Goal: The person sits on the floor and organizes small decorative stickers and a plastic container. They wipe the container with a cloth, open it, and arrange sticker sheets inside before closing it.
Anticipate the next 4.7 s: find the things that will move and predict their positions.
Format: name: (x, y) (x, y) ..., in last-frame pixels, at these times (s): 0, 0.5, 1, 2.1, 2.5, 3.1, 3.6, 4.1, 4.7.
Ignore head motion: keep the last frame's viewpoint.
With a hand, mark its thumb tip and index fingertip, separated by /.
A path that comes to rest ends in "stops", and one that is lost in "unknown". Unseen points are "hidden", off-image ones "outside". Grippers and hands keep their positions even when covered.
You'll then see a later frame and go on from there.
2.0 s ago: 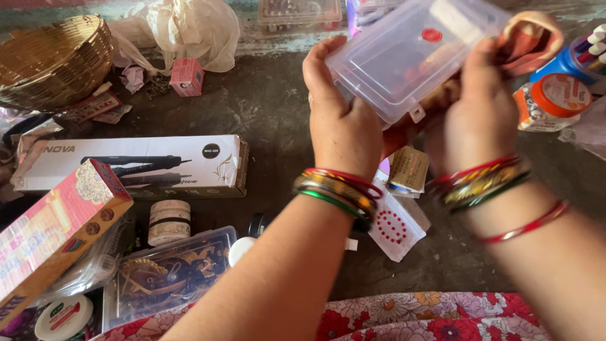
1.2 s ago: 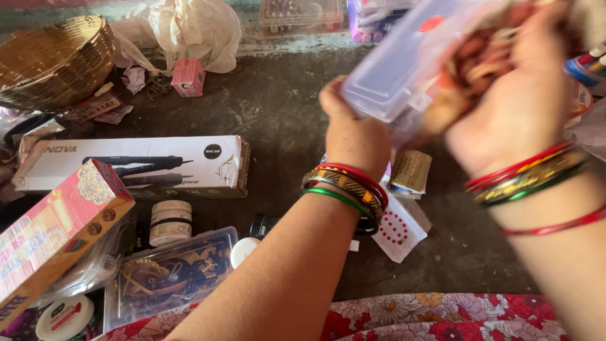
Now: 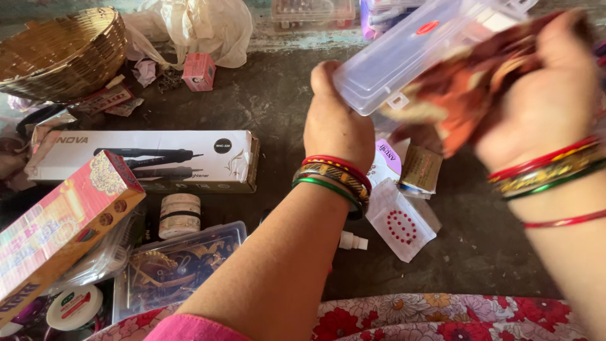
clear plastic hinged box: (421, 52) (441, 71) (434, 96) (378, 63) (357, 55) (401, 55) (358, 44) (417, 73) (402, 70)
orange-brown patterned cloth: (473, 83) (508, 112) (478, 25) (458, 38) (390, 60) (462, 38) (422, 56) (507, 89) (554, 68)
left hand: (356, 101)/(335, 60) (386, 81)/(372, 16) (381, 101)/(398, 14) (355, 107)/(319, 43) (362, 94)/(337, 51) (377, 111)/(388, 48) (335, 100)/(309, 54) (363, 101)/(362, 57) (327, 119)/(352, 59)
right hand: (562, 11)/(497, 8) (542, 4)/(516, 35) (460, 34)/(457, 43) (429, 68)/(457, 16) (392, 113)/(384, 66) (469, 59)/(436, 42) (400, 94)/(388, 80) (547, 5)/(519, 26) (508, 13)/(480, 32)

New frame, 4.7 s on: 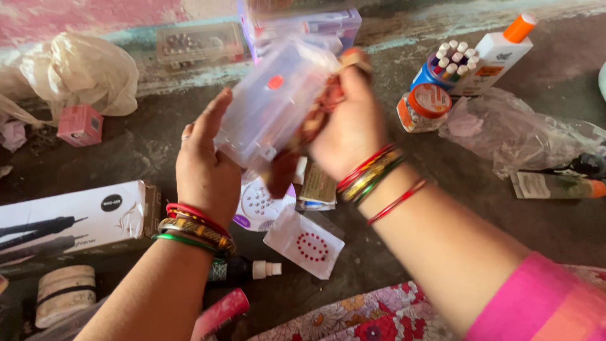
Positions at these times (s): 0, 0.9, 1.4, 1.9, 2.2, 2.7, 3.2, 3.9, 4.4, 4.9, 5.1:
clear plastic hinged box: (276, 102) (240, 111) (192, 108) (198, 114) (219, 123) (238, 124) (184, 104) (188, 137) (205, 151) (221, 162) (223, 166)
orange-brown patterned cloth: (320, 114) (359, 129) (374, 218) stops
round purple and white sticker card: (260, 202) (260, 202) (260, 202) (260, 202) (260, 202) (260, 202) (260, 202) (249, 193) (295, 188) (310, 193) (315, 197)
stack of sticker packets with brown card: (319, 188) (319, 188) (319, 188) (319, 188) (319, 188) (319, 188) (319, 188) (322, 172) (335, 186) (352, 206) (350, 206)
left hand: (218, 156)/(226, 98) (200, 118)/(190, 102) (138, 116)/(157, 113) (133, 112)/(190, 129) (157, 121)/(159, 133) (209, 133)/(186, 124) (164, 127)/(153, 124) (166, 164)/(160, 143) (183, 169)/(174, 152) (193, 188)/(193, 157) (192, 188)/(191, 157)
right hand: (343, 50)/(326, 66) (357, 82)/(359, 88) (349, 181)/(358, 135) (299, 135)/(295, 103) (310, 138)/(288, 96) (319, 139)/(302, 104) (307, 126)/(306, 113) (253, 238)/(239, 186) (311, 227)/(287, 182) (323, 223)/(293, 185) (316, 186)/(287, 164)

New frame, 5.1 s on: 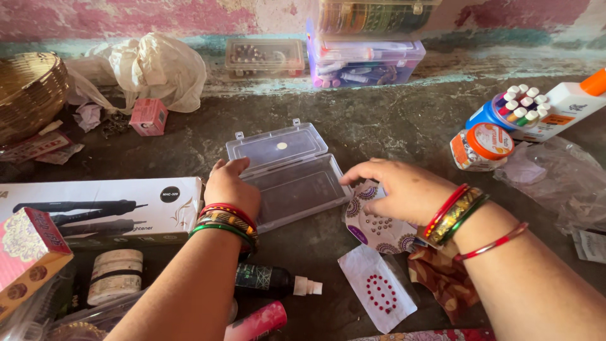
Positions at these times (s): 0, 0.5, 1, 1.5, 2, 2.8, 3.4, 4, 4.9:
clear plastic hinged box: (286, 174) (297, 175) (297, 175) (303, 171) (276, 174) (279, 190) (285, 192) (286, 183) (286, 183)
round purple and white sticker card: (377, 221) (377, 221) (373, 228) (272, 170) (293, 200) (298, 213) (301, 217) (306, 216) (309, 199)
white packet of red dot stickers: (377, 288) (377, 288) (377, 288) (377, 288) (377, 288) (377, 288) (377, 288) (377, 288) (408, 328)
stack of sticker packets with brown card: (417, 237) (435, 225) stops
left hand: (241, 189)/(244, 158) (283, 184)/(287, 156) (346, 214)/(328, 204) (251, 168)/(241, 151) (264, 190)/(270, 175) (269, 193)/(270, 182) (273, 192)/(284, 185) (288, 185)/(286, 188) (330, 236)/(303, 210)
right hand: (370, 207)/(343, 180) (392, 202)/(379, 184) (390, 206)/(382, 197) (337, 196)/(333, 170) (340, 199)/(312, 186) (317, 211)/(307, 180) (321, 211)/(310, 187) (323, 209)/(305, 181) (369, 283)/(348, 244)

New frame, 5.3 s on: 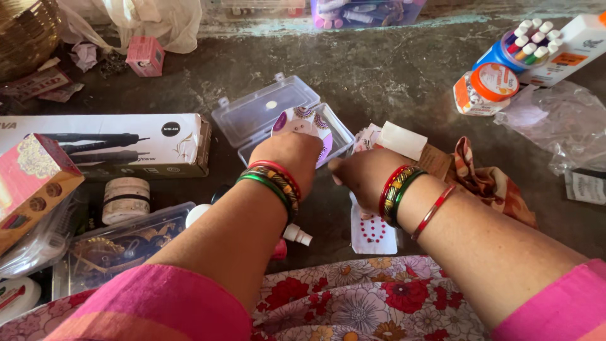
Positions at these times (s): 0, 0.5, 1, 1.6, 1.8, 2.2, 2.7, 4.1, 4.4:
round purple and white sticker card: (303, 131) (306, 136) (320, 105) stops
white packet of red dot stickers: (373, 225) (353, 204) (280, 149) (297, 142) (304, 137) (302, 145) (303, 151) (320, 151) (322, 132)
small folded white sticker sheet: (402, 140) (402, 140) (402, 140) (402, 140) (402, 140) (402, 140) (402, 140) (407, 140) (391, 133)
left hand: (299, 176)/(309, 161) (344, 137)/(310, 145) (256, 140)/(255, 132) (275, 132)/(276, 119) (301, 164)/(281, 149) (292, 192)/(284, 166) (288, 150)/(287, 132) (295, 153)/(300, 143) (314, 171)/(323, 156)
right hand: (369, 210)/(344, 180) (363, 187)/(361, 176) (306, 150)/(300, 136) (318, 165)/(315, 151) (322, 164)/(318, 152) (311, 175)/(312, 147) (304, 143)/(303, 141) (410, 176)/(408, 125) (401, 171)/(390, 120)

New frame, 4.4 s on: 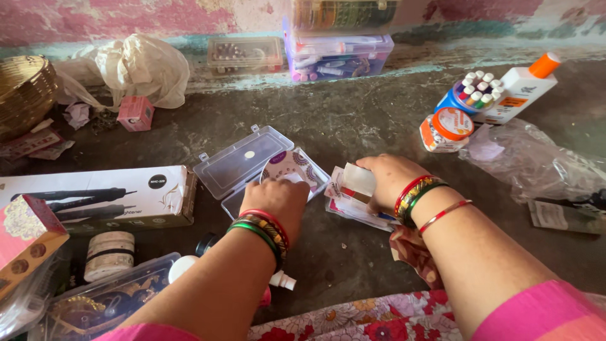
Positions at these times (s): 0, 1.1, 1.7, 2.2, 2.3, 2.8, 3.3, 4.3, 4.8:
white packet of red dot stickers: (295, 182) (242, 206) stops
small folded white sticker sheet: (359, 179) (301, 173) (247, 203) (256, 197) (258, 193) (261, 167) (264, 179) (260, 188) (262, 179)
left hand: (291, 217)/(299, 202) (294, 165)/(287, 157) (233, 203)/(233, 192) (249, 196)/(254, 188) (245, 187)/(258, 173) (268, 190)/(260, 164) (262, 187)/(260, 178) (264, 162)/(255, 184) (253, 180)/(257, 174)
right hand: (373, 212)/(360, 165) (324, 169)/(317, 160) (272, 190)/(251, 174) (277, 195)/(270, 170) (278, 191)/(273, 167) (287, 179)/(286, 141) (291, 182)/(286, 158) (287, 189)/(282, 168) (291, 187)/(292, 171)

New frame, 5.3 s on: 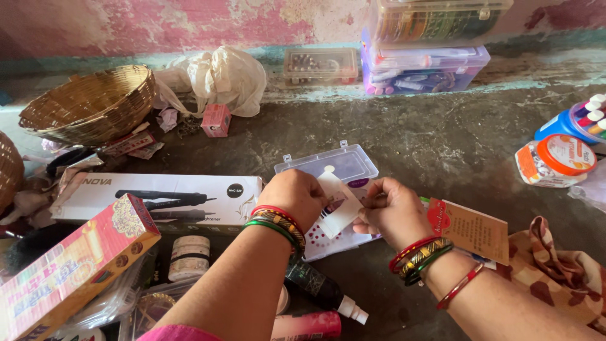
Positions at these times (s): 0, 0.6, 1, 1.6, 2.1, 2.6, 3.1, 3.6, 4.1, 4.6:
clear plastic hinged box: (336, 185) (336, 185) (336, 185) (336, 185) (331, 196) (332, 194) (347, 193) (384, 223) stops
small folded white sticker sheet: (338, 204) (339, 203) (342, 200) (345, 208) (331, 237) (325, 229) (332, 224) (337, 234) (337, 234) hidden
left hand: (324, 202)/(319, 199) (327, 203)/(321, 200) (337, 203)/(329, 168) (330, 215)/(331, 199) (307, 220)/(307, 210) (303, 210)/(304, 202) (302, 203)/(307, 199) (407, 240)/(426, 214) (410, 215)/(410, 180) (396, 198)/(393, 177)
right hand: (362, 212)/(366, 198) (362, 211)/(364, 196) (358, 211)/(352, 189) (364, 192)/(346, 191) (342, 221)/(337, 215) (335, 232)/(332, 208) (347, 230)/(337, 199) (488, 233)/(475, 192) (489, 233)/(468, 203) (506, 222)/(495, 204)

